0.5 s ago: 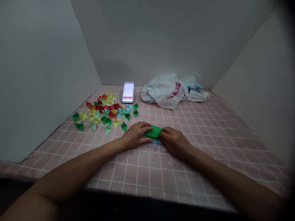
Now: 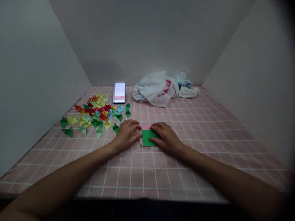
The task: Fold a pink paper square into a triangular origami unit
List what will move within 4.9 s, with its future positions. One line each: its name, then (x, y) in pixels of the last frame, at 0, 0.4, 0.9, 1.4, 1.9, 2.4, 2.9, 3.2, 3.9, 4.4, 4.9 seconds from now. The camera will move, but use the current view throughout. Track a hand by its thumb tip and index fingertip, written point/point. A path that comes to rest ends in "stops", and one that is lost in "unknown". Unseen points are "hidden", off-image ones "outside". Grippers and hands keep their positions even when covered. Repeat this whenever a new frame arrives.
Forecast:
pink origami paper square: hidden hidden hidden (143, 116) (145, 131) (146, 131) (146, 133) (144, 134) (146, 132) (147, 132) (150, 133)
bunch of pink paper sheets: (145, 128) (145, 128) (144, 127) (142, 119) (146, 133) (146, 133) (145, 135) (145, 136) (148, 127) stops
green-topped stack of paper squares: (149, 138) (150, 138) (148, 137) (144, 131) (152, 138) (140, 140) (137, 136) (139, 126) stops
left hand: (141, 134)/(141, 129) (142, 128)/(142, 128) (146, 124)/(144, 126) (140, 112)/(139, 114) (140, 121)/(140, 122) (146, 144)/(147, 121) (145, 141)/(148, 122) (145, 141)/(148, 128) (144, 139)/(147, 129) (144, 128)/(141, 133) (146, 131)/(142, 133)
right hand: (151, 138)/(149, 131) (150, 140)/(148, 131) (150, 139)/(149, 131) (148, 140)/(149, 137) (157, 129)/(152, 128) (148, 141)/(145, 121) (151, 140)/(145, 130) (151, 139)/(148, 137) (154, 135)/(151, 137) (154, 132)/(154, 130) (153, 132)/(157, 135)

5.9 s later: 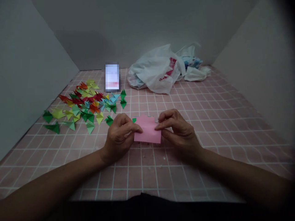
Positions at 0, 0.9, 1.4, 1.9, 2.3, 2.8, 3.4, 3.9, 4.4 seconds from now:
pink origami paper square: (147, 133) (148, 132) (147, 132) (148, 129) (147, 124) (148, 128) stops
left hand: (135, 127)/(142, 132) (143, 131)/(142, 127) (139, 129)/(140, 129) (139, 129)/(146, 124) (142, 130)/(143, 132) (141, 130)/(136, 134) (142, 130)/(137, 133) (144, 130)/(137, 123) (143, 130)/(142, 120)
right hand: (160, 129)/(157, 132) (154, 131)/(152, 126) (157, 132)/(154, 130) (160, 132)/(150, 128) (155, 131)/(153, 132) (154, 132)/(161, 135) (156, 129)/(161, 134) (155, 129)/(162, 130) (154, 129)/(155, 130)

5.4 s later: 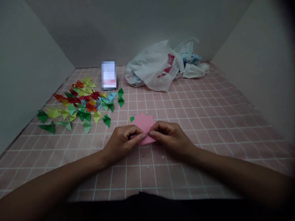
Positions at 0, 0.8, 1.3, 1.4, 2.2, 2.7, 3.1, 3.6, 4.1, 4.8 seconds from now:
pink origami paper square: (147, 138) (145, 137) (146, 139) (145, 140) (140, 131) (132, 122) (131, 119) (135, 126) (134, 120) (135, 120)
left hand: (143, 134)/(143, 140) (142, 133)/(140, 140) (145, 135)/(143, 142) (144, 134)/(141, 142) (139, 129)/(135, 137) (131, 122)/(128, 130) (127, 118)/(126, 126) (134, 121)/(131, 125) (134, 120)/(131, 121) (133, 117)/(129, 124)
right hand: (149, 133)/(152, 138) (148, 133)/(153, 139) (146, 136)/(154, 144) (147, 137)/(154, 144) (144, 122)/(148, 137) (132, 117)/(138, 130) (130, 122)/(137, 131) (137, 116)/(140, 122) (133, 121)/(139, 123) (136, 118)/(137, 119)

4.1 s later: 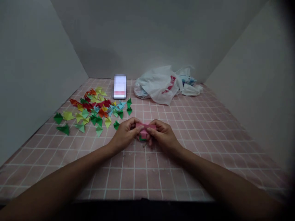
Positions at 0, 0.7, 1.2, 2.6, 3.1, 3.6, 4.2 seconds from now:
pink origami paper square: (146, 127) (146, 127) (145, 126) (144, 127) (144, 127) (142, 126) (139, 124)
left hand: (146, 127)/(142, 128) (145, 124)/(140, 130) (144, 124)/(140, 126) (137, 125)/(137, 125) (144, 125)/(140, 128) (142, 123)/(139, 127) (139, 120)/(135, 126)
right hand: (146, 128)/(149, 130) (147, 126)/(147, 127) (148, 125)/(149, 124) (152, 128)/(151, 130) (148, 127)/(147, 125) (145, 129)/(147, 133) (142, 138)/(143, 132)

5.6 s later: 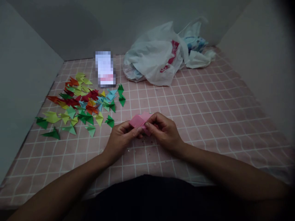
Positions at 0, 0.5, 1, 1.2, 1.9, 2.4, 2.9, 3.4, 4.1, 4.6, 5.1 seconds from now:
pink origami paper square: (138, 123) (136, 123) (136, 123) (136, 123) (136, 120) (141, 118) (142, 124) (143, 133) (139, 123) (139, 125) (141, 125)
left hand: (142, 128)/(144, 128) (139, 127)/(140, 129) (138, 127)/(139, 129) (139, 126)/(139, 129) (139, 124)/(135, 130) (132, 119)/(132, 125) (141, 130)/(137, 134) (140, 126)/(139, 127) (137, 124)/(134, 124) (141, 128)/(138, 129) (143, 130)/(141, 135)
right hand: (145, 124)/(149, 128) (144, 125)/(147, 124) (141, 127)/(145, 131) (142, 127)/(145, 131) (144, 121)/(147, 127) (145, 120)/(150, 127) (139, 131)/(143, 129) (146, 130)/(140, 132) (144, 129)/(142, 132) (143, 128)/(144, 133) (145, 126)/(149, 132)

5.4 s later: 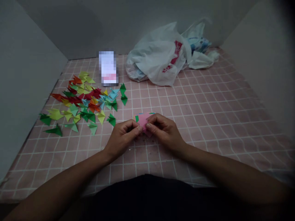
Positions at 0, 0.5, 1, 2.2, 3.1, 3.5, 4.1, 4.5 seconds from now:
left hand: (144, 128)/(141, 134) (144, 129)/(142, 136) (145, 130)/(143, 136) (143, 129)/(141, 135) (139, 124)/(139, 128) (139, 123)/(140, 127) (145, 128)/(143, 133) (141, 122)/(142, 130)

